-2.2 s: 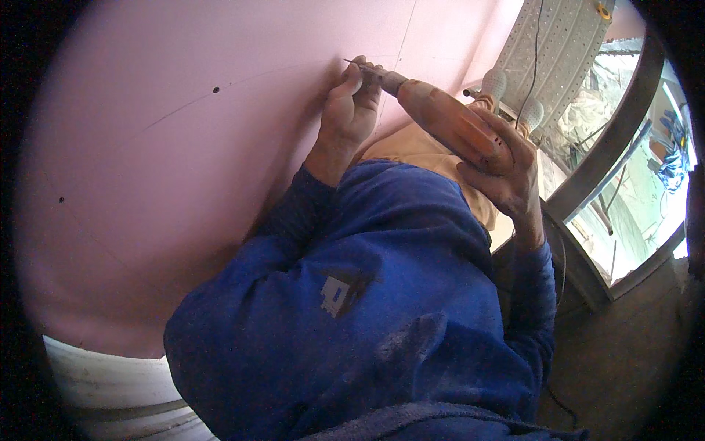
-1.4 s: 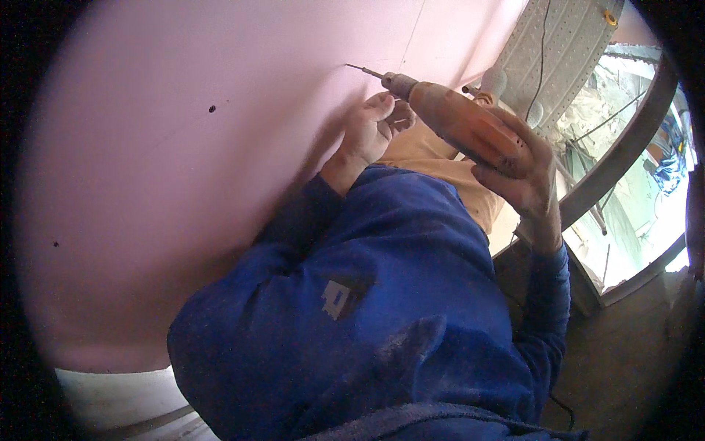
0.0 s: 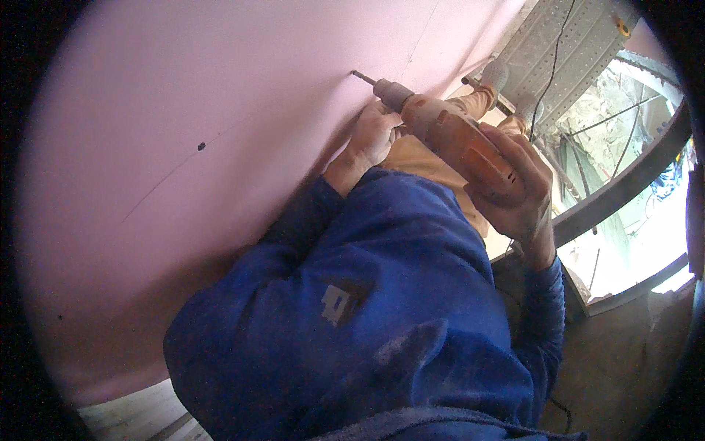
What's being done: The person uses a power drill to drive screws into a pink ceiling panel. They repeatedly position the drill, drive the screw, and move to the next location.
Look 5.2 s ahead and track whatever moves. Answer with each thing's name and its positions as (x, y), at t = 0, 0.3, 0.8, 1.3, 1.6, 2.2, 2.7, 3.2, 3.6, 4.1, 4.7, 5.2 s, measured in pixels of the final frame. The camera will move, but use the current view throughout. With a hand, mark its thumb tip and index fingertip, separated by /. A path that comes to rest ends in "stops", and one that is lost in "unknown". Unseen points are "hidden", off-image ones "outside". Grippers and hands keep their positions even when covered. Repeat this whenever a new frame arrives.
orange power drill: (457, 143) (451, 137) (543, 111) (614, 155) (609, 194) (635, 211) (643, 196) (649, 198) (643, 205) (643, 210) (642, 204) (648, 201)
left hand: (402, 109)/(411, 99) (405, 107)/(413, 98) (414, 104)/(422, 103) (469, 59)/(474, 57) (518, 27)/(520, 24) (506, 36)/(506, 34) (582, 27)/(578, 27) unknown
right hand: (475, 184)/(482, 130) (480, 168)/(486, 129) (538, 168)/(576, 124) (587, 205)/(626, 170) (580, 246)/(612, 208) (612, 250)/(626, 215) (625, 230)/(639, 202) (630, 241)/(644, 209) (621, 236)/(638, 215) (617, 237)/(633, 222) (617, 231)/(632, 217) (628, 226)/(642, 214)

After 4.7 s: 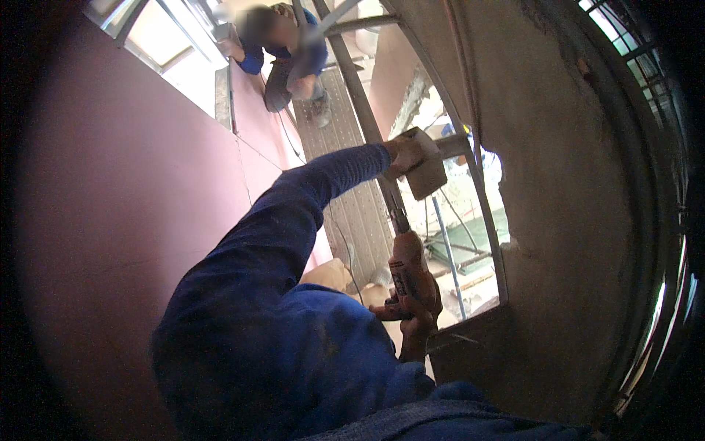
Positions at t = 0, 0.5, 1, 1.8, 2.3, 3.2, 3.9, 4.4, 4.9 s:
orange power drill: (411, 276) (412, 270) (412, 268) (410, 244) (357, 191) (313, 160) (307, 157) (290, 145) (297, 147)
handful of black screws: hidden hidden hidden (323, 210) (274, 188) (226, 199) (205, 179) hidden hidden
left hand: (410, 164)/(411, 162) (407, 165)/(405, 159) (407, 158)/(406, 154) (309, 207)/(322, 205) (267, 177)/(279, 178) (206, 177)/(213, 171) (182, 165)/(187, 160) (162, 162)/(176, 160) (171, 157)/(177, 158)
right hand: (408, 304)/(420, 280) (411, 295)/(422, 272) (411, 289)/(421, 266) (416, 274)/(416, 244) (371, 218)/(364, 194) (344, 176)/(322, 149) (310, 166)/(300, 149) (284, 155)/(274, 139) (301, 151)/(287, 129)

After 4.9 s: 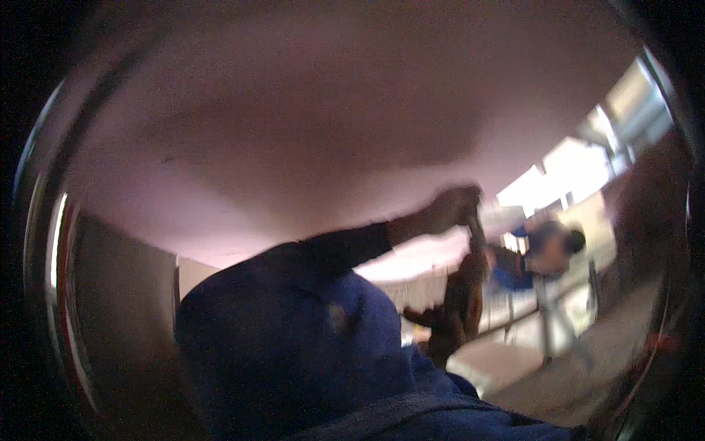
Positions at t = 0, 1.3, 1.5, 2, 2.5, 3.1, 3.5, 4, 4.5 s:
orange power drill: (463, 295) (469, 293) (494, 279) (527, 250) (534, 249) (552, 244) (551, 236) (548, 240) (543, 229)
black drywall screw: hidden (477, 200) (500, 163) (507, 131) (508, 131) (526, 139) (525, 134) stops
left hand: (478, 196)/(475, 201) (486, 190)/(487, 202) (502, 170)/(508, 180) (515, 140)/(523, 147) (515, 139)/(524, 147) (470, 191)/(475, 200) (459, 203)/(462, 213) (454, 209)/(456, 219) (447, 213)/(449, 223)
right hand: (460, 300)/(476, 288) (450, 322)/(476, 302) (473, 302)/(501, 287) (510, 276)/(542, 261) (518, 275)/(549, 260) (541, 274)/(567, 253) (538, 269)/(569, 247) (533, 274)/(569, 251) (528, 260)/(565, 238)

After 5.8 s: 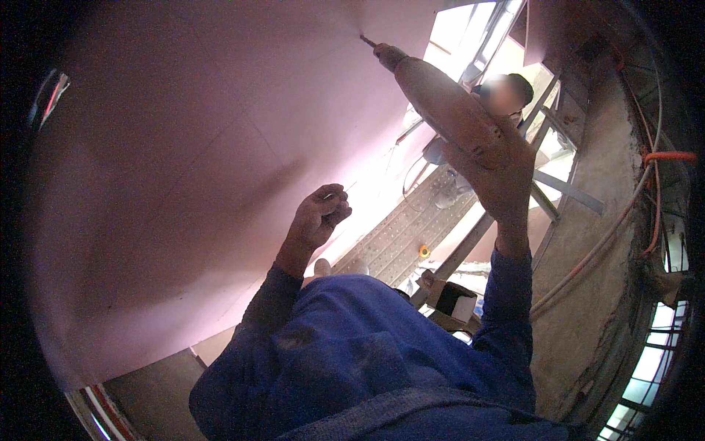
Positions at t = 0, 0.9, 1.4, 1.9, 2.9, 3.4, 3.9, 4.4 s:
orange power drill: (446, 110) (401, 223) (399, 228) (403, 231) (380, 227) (389, 229) (374, 223) (368, 221)
black drywall screw: hidden (308, 163) (295, 173) (292, 180) (260, 117) (267, 115) (262, 108) (258, 106)
left hand: (336, 195)/(340, 188) (303, 164)/(308, 163) (288, 171)/(295, 167) (289, 174)/(292, 177) (261, 129)/(286, 124) (305, 158)/(316, 162) (313, 156)/(321, 162) (312, 158)/(320, 164)
right hand: (444, 147)/(471, 98) (416, 264)/(423, 212) (410, 268)/(421, 213) (415, 270)/(431, 214) (379, 270)/(417, 215) (392, 286)/(425, 220) (364, 274)/(419, 210) (366, 265)/(408, 208)

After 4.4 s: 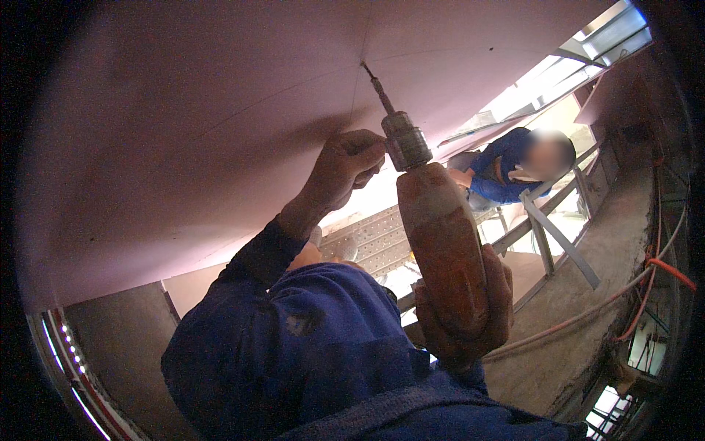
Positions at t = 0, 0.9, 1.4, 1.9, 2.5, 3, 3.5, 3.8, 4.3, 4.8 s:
left hand: (381, 142)/(385, 151) (381, 149)/(385, 155) (383, 151)/(386, 156) (384, 151)/(391, 156) (418, 224)/(453, 205) (414, 232)/(464, 199) (402, 266)/(463, 198) (404, 268)/(464, 200) (400, 277)/(460, 197) (405, 272)/(466, 196)
right hand: (423, 283)/(486, 247) (428, 285)/(483, 250) (427, 287)/(481, 260) (424, 289)/(479, 261) (426, 289)/(485, 255) (429, 289)/(478, 261) (439, 284)/(440, 277) (424, 291)/(479, 261) (441, 282)/(440, 277) (440, 285)/(445, 266)

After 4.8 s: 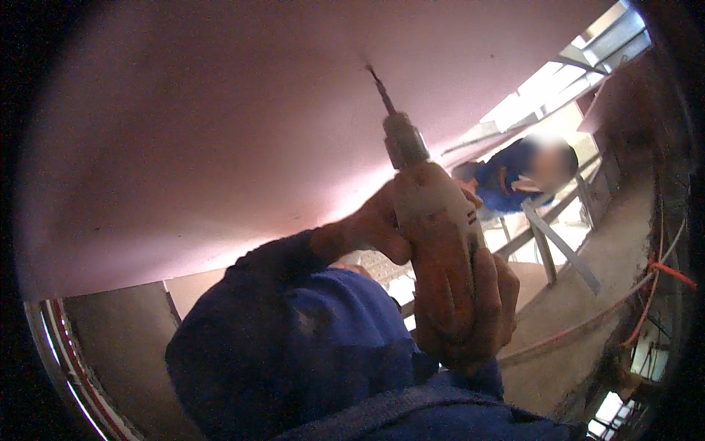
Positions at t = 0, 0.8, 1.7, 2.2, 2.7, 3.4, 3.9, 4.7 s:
right hand: (438, 281)/(443, 259) (428, 279)/(484, 243) (427, 289)/(484, 252) (429, 290)/(491, 251) (432, 290)/(487, 257) (437, 294)/(498, 249) (453, 280)/(468, 258) (459, 279)/(467, 255)

